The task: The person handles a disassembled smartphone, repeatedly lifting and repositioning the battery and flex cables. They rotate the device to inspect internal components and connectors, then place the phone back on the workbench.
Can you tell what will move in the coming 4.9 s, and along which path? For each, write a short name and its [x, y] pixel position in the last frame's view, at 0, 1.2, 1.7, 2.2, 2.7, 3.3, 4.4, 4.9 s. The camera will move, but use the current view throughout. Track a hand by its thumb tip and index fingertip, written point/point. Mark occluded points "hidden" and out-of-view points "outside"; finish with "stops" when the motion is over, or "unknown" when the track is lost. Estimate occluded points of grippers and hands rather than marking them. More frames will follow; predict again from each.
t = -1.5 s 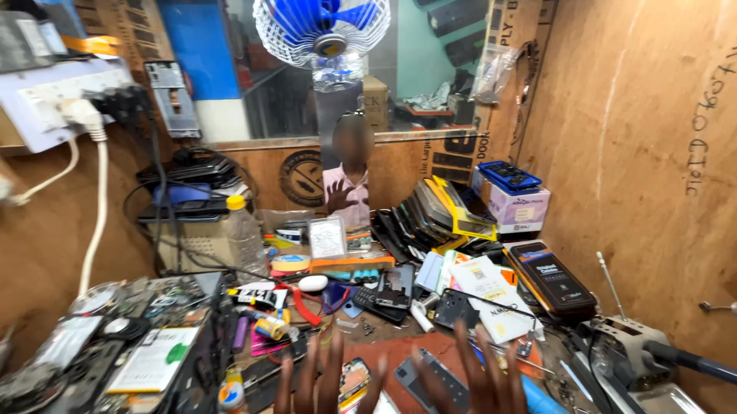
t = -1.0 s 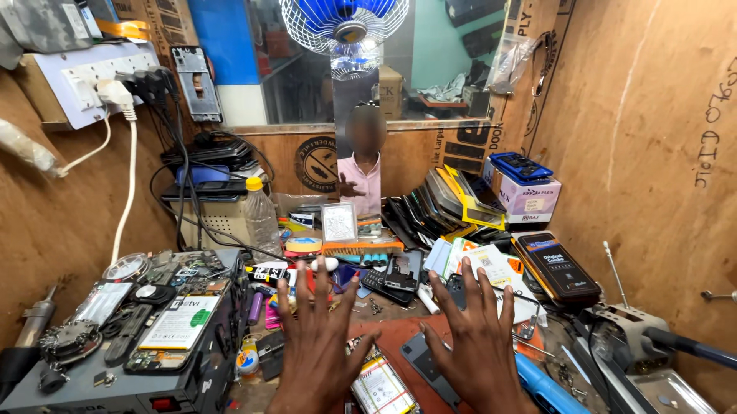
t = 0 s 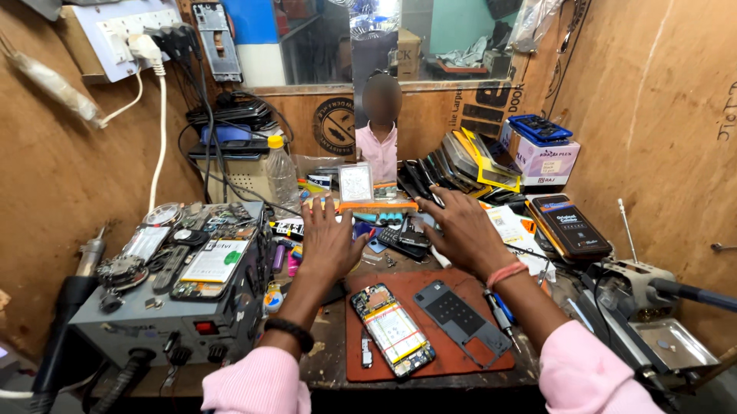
opened smartphone with exposed battery: [391, 330] [391, 330] [391, 330] [391, 330] [391, 330] [391, 330] [390, 311] [393, 299]
red rubber band: [398, 338] [398, 338] [398, 338] [398, 338] [398, 338] [398, 338] [397, 325] [398, 313]
red rubber band: [381, 314] [381, 314] [381, 314] [381, 314] [381, 314] [381, 314] [383, 293] [384, 282]
left hand: [366, 237]/[346, 212] [360, 262]/[343, 206] [232, 227]/[287, 199] [219, 236]/[290, 205] [331, 321]/[330, 310] [335, 282]/[332, 271] [373, 238]/[369, 249] [377, 242]/[379, 244]
right hand: [422, 226]/[420, 197] [420, 272]/[444, 208] [571, 244]/[484, 204] [573, 255]/[480, 212] [436, 293]/[439, 267] [382, 308]/[396, 282] [389, 336]/[434, 282] [403, 263]/[391, 265]

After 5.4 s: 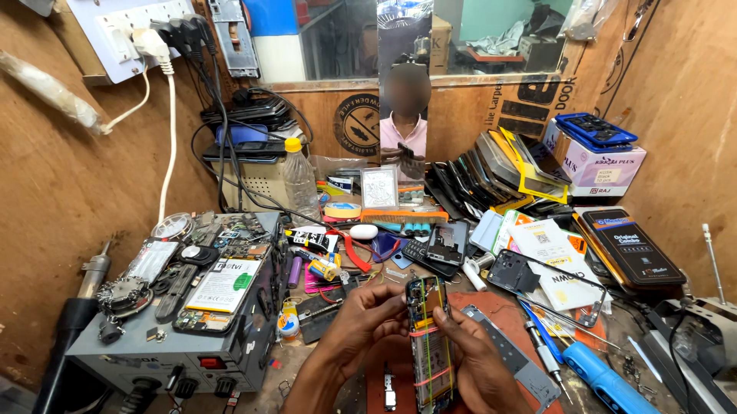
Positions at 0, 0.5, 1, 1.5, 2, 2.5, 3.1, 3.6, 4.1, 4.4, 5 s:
opened smartphone with exposed battery: [430, 344] [432, 336] [433, 336] [448, 309] [464, 326] [438, 331] [434, 296] [453, 307] [442, 332] stops
yellow rubber band: [425, 328] [421, 320] [413, 302] [397, 276] [406, 272] hidden hidden hidden hidden hidden hidden
yellow rubber band: [444, 338] [447, 337] [450, 337] [462, 322] [481, 335] [458, 338] [436, 279] [448, 302] [435, 333] stops
red rubber band: [433, 375] [433, 363] [436, 362] [441, 329] [459, 345] [441, 354] [464, 299] [446, 308] [441, 299] [441, 303] [436, 303]
red rubber band: [425, 332] [428, 320] [425, 320] [450, 288] [468, 304] [434, 308] [417, 293] [478, 289] [442, 343] stops
left hand: [404, 297]/[415, 300] [405, 272]/[420, 279] [401, 268]/[407, 276] [414, 301]/[408, 294] [412, 276]/[413, 270] [418, 285]/[423, 296] [393, 299]/[395, 282] [394, 294]/[399, 289] [417, 285]/[426, 288] [422, 279]/[421, 293] [413, 270]/[409, 286]
right hand: [440, 312]/[422, 308] [441, 306]/[423, 305] [439, 305]/[425, 307] [468, 285]/[454, 282] [485, 303]/[480, 293] [466, 305]/[440, 303] [475, 318]/[461, 303] [482, 299]/[472, 284] [452, 304]/[435, 290] [450, 305]/[432, 290] [444, 305]/[429, 289]

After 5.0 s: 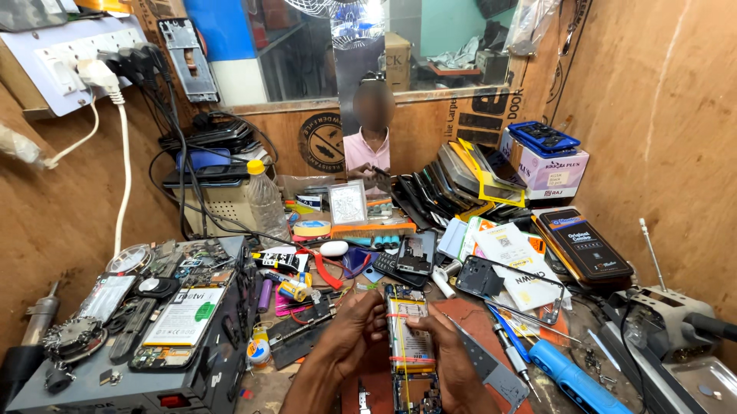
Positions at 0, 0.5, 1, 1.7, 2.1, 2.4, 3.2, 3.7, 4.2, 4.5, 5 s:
opened smartphone with exposed battery: [412, 348] [412, 345] [411, 351] [421, 342] [414, 340] [411, 337] [407, 333] [404, 339] [402, 343] [396, 344] [397, 347]
yellow rubber band: [403, 347] [400, 345] [391, 340] [392, 344] [375, 355] [372, 351] [367, 339] [402, 304] [433, 294] [431, 301] [422, 266]
red rubber band: [408, 316] [408, 314] [406, 319] [424, 312] [421, 310] [420, 311] [419, 309] [416, 315] [412, 318] [410, 319] [406, 322]
red rubber band: [413, 361] [413, 357] [414, 362] [417, 350] [408, 348] [404, 346] [400, 342] [397, 349] [395, 352] stops
left hand: [381, 286]/[378, 302] [384, 283]/[388, 297] [378, 284]/[376, 298] [393, 329]/[387, 332] [375, 344]/[369, 343] [369, 345]/[369, 344] [359, 339]/[356, 334] [398, 300]/[391, 294] [428, 287]/[427, 284] [430, 305]/[428, 296] [421, 263]/[421, 256]
right hand: [412, 319]/[398, 304] [412, 317]/[400, 302] [407, 324]/[397, 307] [428, 319]/[424, 308] [424, 319]/[423, 303] [421, 320]/[422, 304] [418, 324]/[426, 301] [410, 339]/[418, 302] [401, 343]/[415, 295] [401, 343]/[411, 299] [400, 341]/[412, 302]

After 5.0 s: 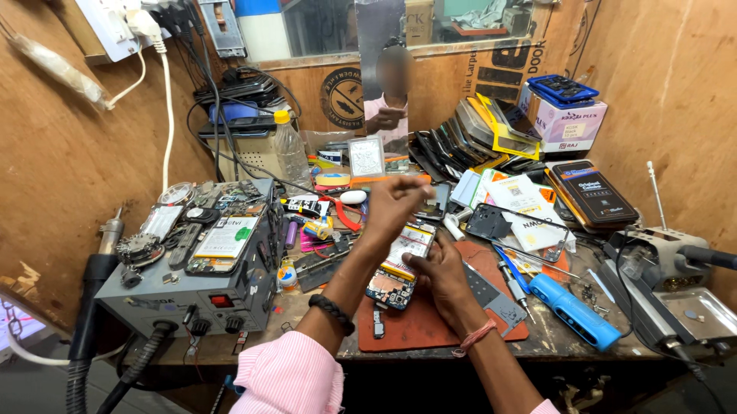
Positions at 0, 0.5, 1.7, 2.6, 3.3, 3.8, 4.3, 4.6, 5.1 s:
opened smartphone with exposed battery: [403, 263] [417, 250] [417, 245] [414, 253] [402, 263] [395, 279] [416, 249] [421, 242] [423, 240]
yellow rubber band: [427, 193] [387, 200] hidden hidden hidden hidden hidden hidden hidden
red rubber band: [411, 243] [427, 231] [417, 221] [406, 224] [388, 213] [369, 210] [379, 226] hidden hidden
red rubber band: [398, 270] [410, 257] [413, 252] [412, 270] [404, 281] [401, 293] [416, 263] [419, 252] [421, 250]
left hand: [426, 190]/[426, 185] [389, 198]/[384, 195] [419, 262]/[404, 261] [401, 229]/[391, 221] [388, 213]/[384, 208] [369, 192]/[364, 205] [379, 221]/[377, 220] [399, 238]/[399, 232] [418, 243]/[410, 237]
right hand: [405, 256]/[417, 228] [428, 244]/[439, 224] [422, 233]/[411, 231] [408, 244]/[404, 236] [395, 254]/[388, 247] [391, 271]/[385, 267] [419, 238]/[410, 233] [439, 231]/[424, 223] [449, 229]/[428, 217]

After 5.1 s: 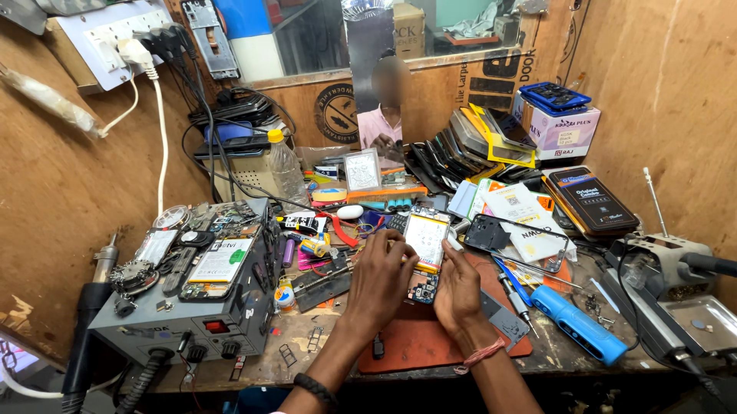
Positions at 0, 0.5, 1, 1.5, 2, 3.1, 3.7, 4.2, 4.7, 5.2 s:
opened smartphone with exposed battery: [423, 255] [421, 257] [414, 260] [417, 262] [413, 261] [403, 275] [388, 289] [391, 293] [414, 266] [419, 264]
red rubber band: [420, 266] [421, 265] [418, 266] [421, 268] [415, 265] [394, 234] [376, 227] [391, 230] [371, 224] [376, 234]
left hand: [417, 259]/[409, 253] [417, 268]/[415, 260] [412, 273]/[404, 261] [420, 278]/[415, 271] [416, 266]/[405, 255] [399, 234]/[386, 231] [374, 226]/[360, 235] [393, 233]/[379, 235] [370, 218]/[345, 226] [378, 232]/[383, 242]
right hand: [449, 243]/[427, 232] [438, 262]/[424, 238] [431, 256]/[419, 242] [447, 245]/[417, 234] [425, 266]/[411, 247] [407, 274]/[388, 269] [401, 290]/[379, 279] [394, 290]/[380, 284] [415, 265]/[401, 251] [430, 253]/[410, 245]

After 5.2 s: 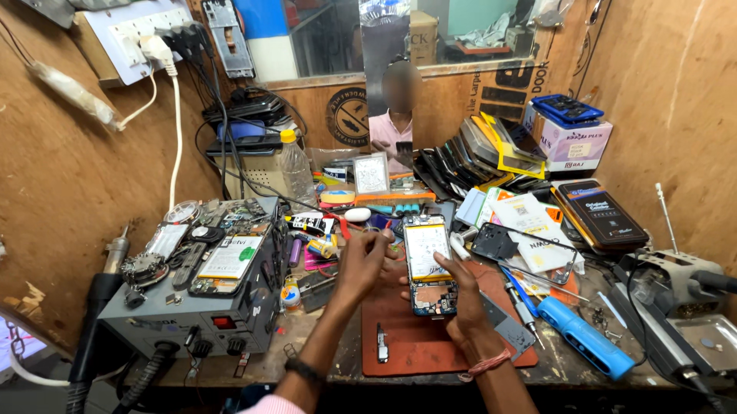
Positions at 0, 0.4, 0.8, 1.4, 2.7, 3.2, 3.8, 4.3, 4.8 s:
opened smartphone with exposed battery: [428, 266] [409, 283] [404, 275] [412, 266] stops
left hand: [388, 233]/[392, 243] [387, 259]/[391, 254] [376, 264]/[378, 262] [406, 281]/[396, 258] [396, 275]/[401, 267] [393, 275]/[401, 271] [393, 276]/[400, 269] [390, 273]/[402, 270] [386, 268]/[402, 264]
right hand: [440, 255]/[420, 247] [444, 252]/[403, 263] [469, 248]/[418, 254] [454, 265]/[430, 257] [436, 262]/[424, 252] [436, 262]/[423, 252] [435, 263]/[424, 254] [436, 263]/[427, 253] [441, 262]/[431, 252]

